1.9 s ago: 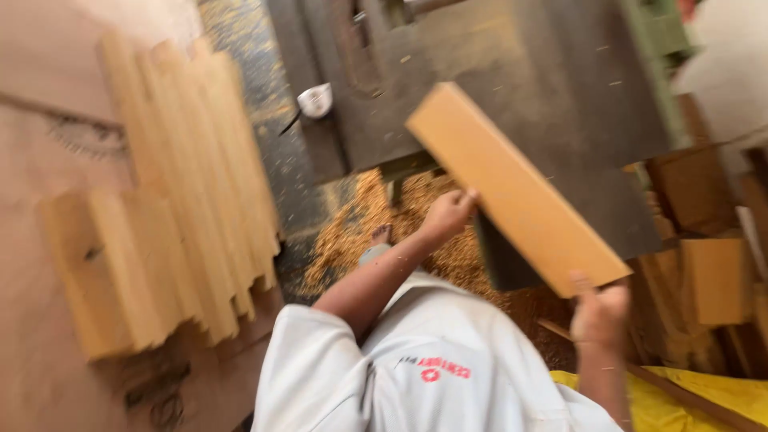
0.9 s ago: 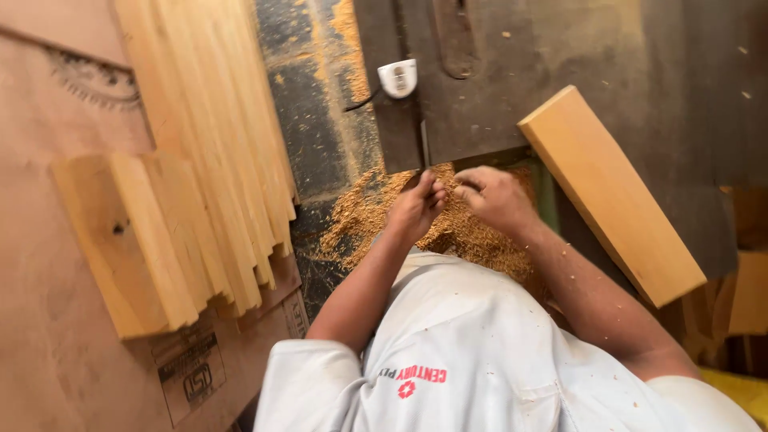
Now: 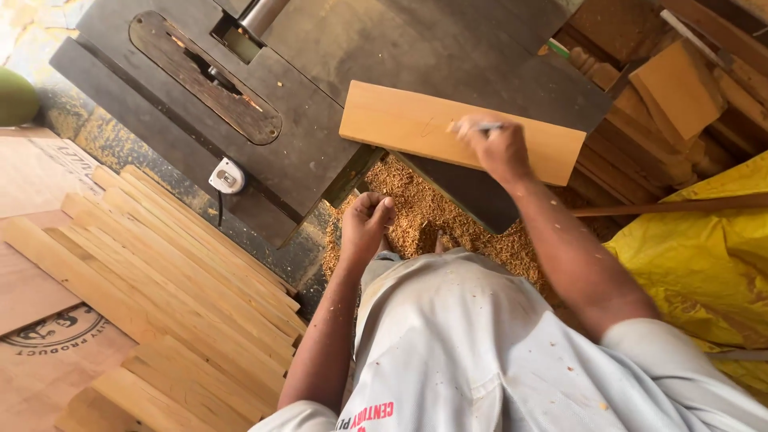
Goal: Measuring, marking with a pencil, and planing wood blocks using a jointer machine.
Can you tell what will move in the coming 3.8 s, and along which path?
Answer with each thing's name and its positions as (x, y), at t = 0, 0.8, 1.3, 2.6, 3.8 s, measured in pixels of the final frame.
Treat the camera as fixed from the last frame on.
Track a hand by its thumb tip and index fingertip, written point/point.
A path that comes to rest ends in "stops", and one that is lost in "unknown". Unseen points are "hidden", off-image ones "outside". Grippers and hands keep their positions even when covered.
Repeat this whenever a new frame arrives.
narrow wood block: (460, 132) (455, 118) (471, 138) (399, 116) outside
white pencil: (480, 127) (592, 138) (490, 147) (537, 21) hidden
left hand: (391, 201)/(389, 209) (351, 109)/(329, 96) (362, 154)/(346, 125) (381, 276)/(364, 266) outside
right hand: (467, 125)/(460, 130) (589, 124)/(585, 117) (468, 154)/(462, 149) (497, 135)/(487, 123) (302, 365)/(300, 358)

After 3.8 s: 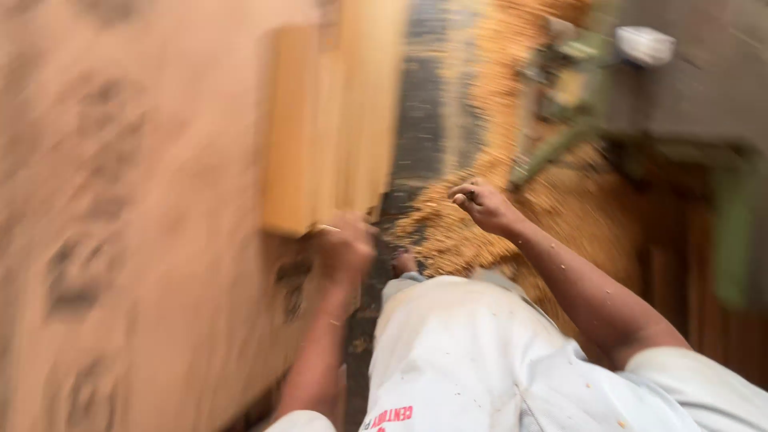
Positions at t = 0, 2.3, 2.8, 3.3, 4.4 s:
wide wood block: hidden hidden hidden (658, 21) outside
left hand: (366, 222)/(361, 226) (646, 238)/(650, 229) (711, 179)/(715, 128) (691, 327)/(711, 320) (610, 45)/(585, 39)

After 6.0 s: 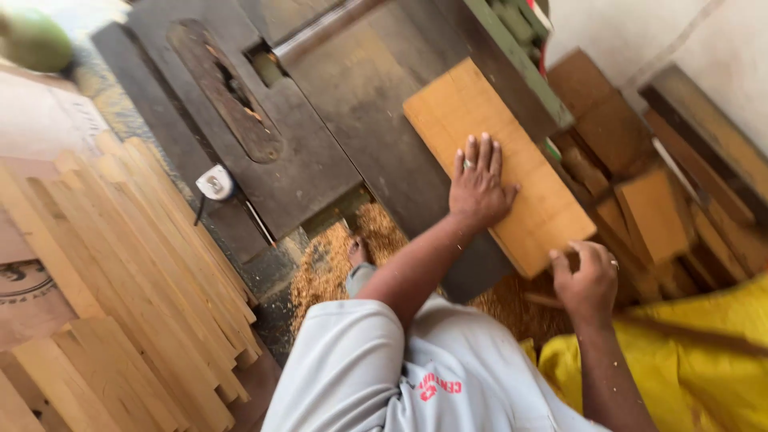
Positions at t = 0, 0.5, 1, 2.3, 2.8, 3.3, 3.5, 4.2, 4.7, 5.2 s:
wide wood block: (498, 166) (439, 147) (439, 136) (375, 27) outside outside outside outside outside (159, 40)
left hand: (518, 186)/(494, 141) (473, 154)/(446, 108) (484, 152)/(458, 103) (408, 48)/(379, 13) (381, 8)/outside outside outside unknown
right hand: (546, 253)/(563, 244) (465, 210)/(467, 173) (500, 190)/(492, 161) (399, 103)/(405, 75) (374, 59)/(380, 36) (366, 38)/(371, 18) (363, 32)/(366, 11) outside outside (203, 95)/(187, 85)

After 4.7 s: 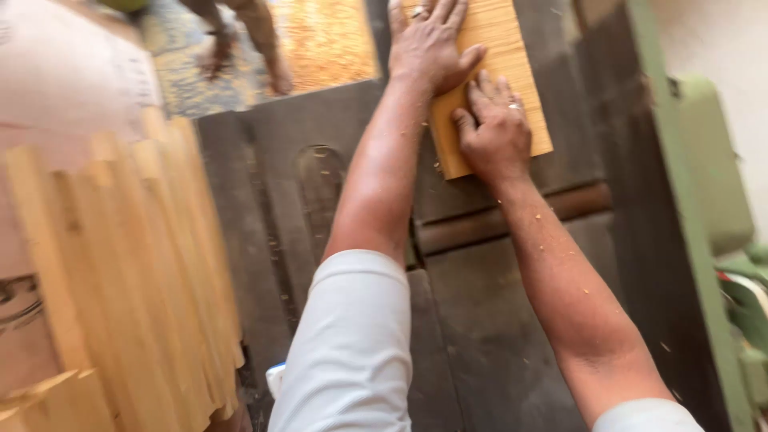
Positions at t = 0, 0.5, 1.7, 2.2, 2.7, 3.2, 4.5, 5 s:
wide wood block: (482, 60) (290, 137) outside outside outside outside (590, 334) (584, 287)
left hand: (484, 45)/outside (280, 143)/(213, 132) outside outside outside outside (613, 340)/(596, 281) (607, 291)/(588, 232)
right hand: (456, 111)/(471, 78) (301, 230)/(286, 204) outside outside outside outside (568, 403)/(586, 377) (572, 357)/(585, 334)

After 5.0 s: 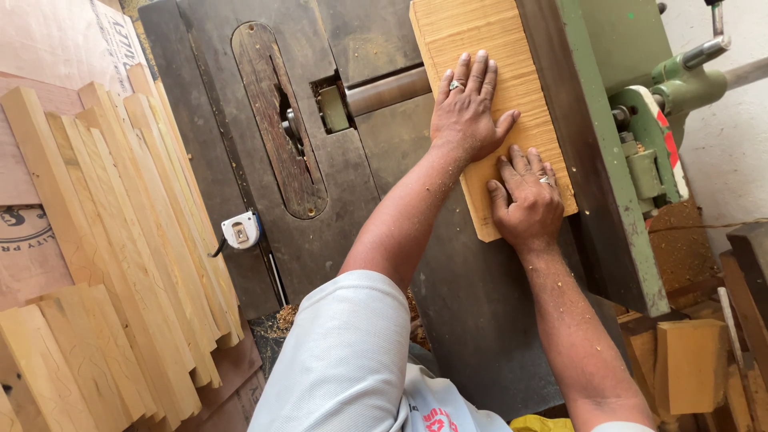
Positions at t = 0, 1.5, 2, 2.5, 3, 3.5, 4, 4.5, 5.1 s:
wide wood block: (492, 110) (481, 22) outside (396, 1) (287, 100) (319, 183) (357, 243) (383, 280) (348, 246)
white tape measure: (241, 230) (241, 230) (241, 230) (241, 230) (241, 230) (241, 230) (279, 259) (337, 359) (332, 362)
left hand: (516, 111)/(489, 60) outside outside outside (221, 41)/(146, 45) (221, 171)/(195, 153) (297, 277)/(268, 251) (337, 364)/(342, 342) (344, 374)/(332, 340)
right hand: (492, 181)/(502, 158) (468, 54)/(480, 30) (459, 6)/outside (367, 27)/outside (280, 182)/(269, 143) (334, 288)/(327, 250) (397, 359)/(378, 337) (438, 405)/(440, 368) (412, 363)/(405, 363)

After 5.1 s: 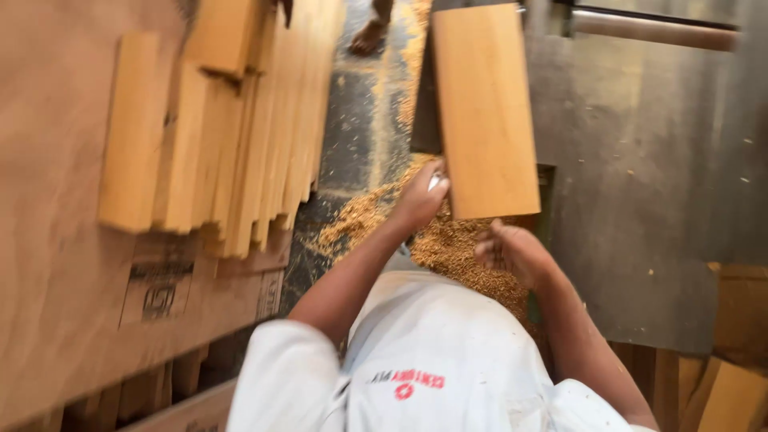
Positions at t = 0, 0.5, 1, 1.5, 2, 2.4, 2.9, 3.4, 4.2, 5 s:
wide wood block: (485, 112) (485, 112) (493, 102) (508, 83) (507, 97) (518, 97) (587, 211) (598, 368) (683, 210) (690, 159)
white tape measure: (434, 182) (423, 216) (370, 191) (354, 176) (333, 170) (359, 157) (410, 126) (453, 101) stops
left hand: (450, 187)/(444, 165) (433, 223)/(432, 208) (384, 190)/(382, 189) (374, 170)/(371, 169) (352, 164)/(346, 163) (384, 149)/(381, 153) (502, 132)/(492, 107) (579, 324)/(580, 317) (702, 238)/(708, 201) (713, 181)/(717, 147)
right hand: (504, 221)/(484, 231) (533, 212)/(537, 202) (522, 197)/(514, 195) (519, 189)/(547, 174) (509, 199)/(542, 183) (512, 197)/(546, 178) (624, 317)/(642, 304) outside (658, 259)/(699, 253) (671, 200)/(711, 194)

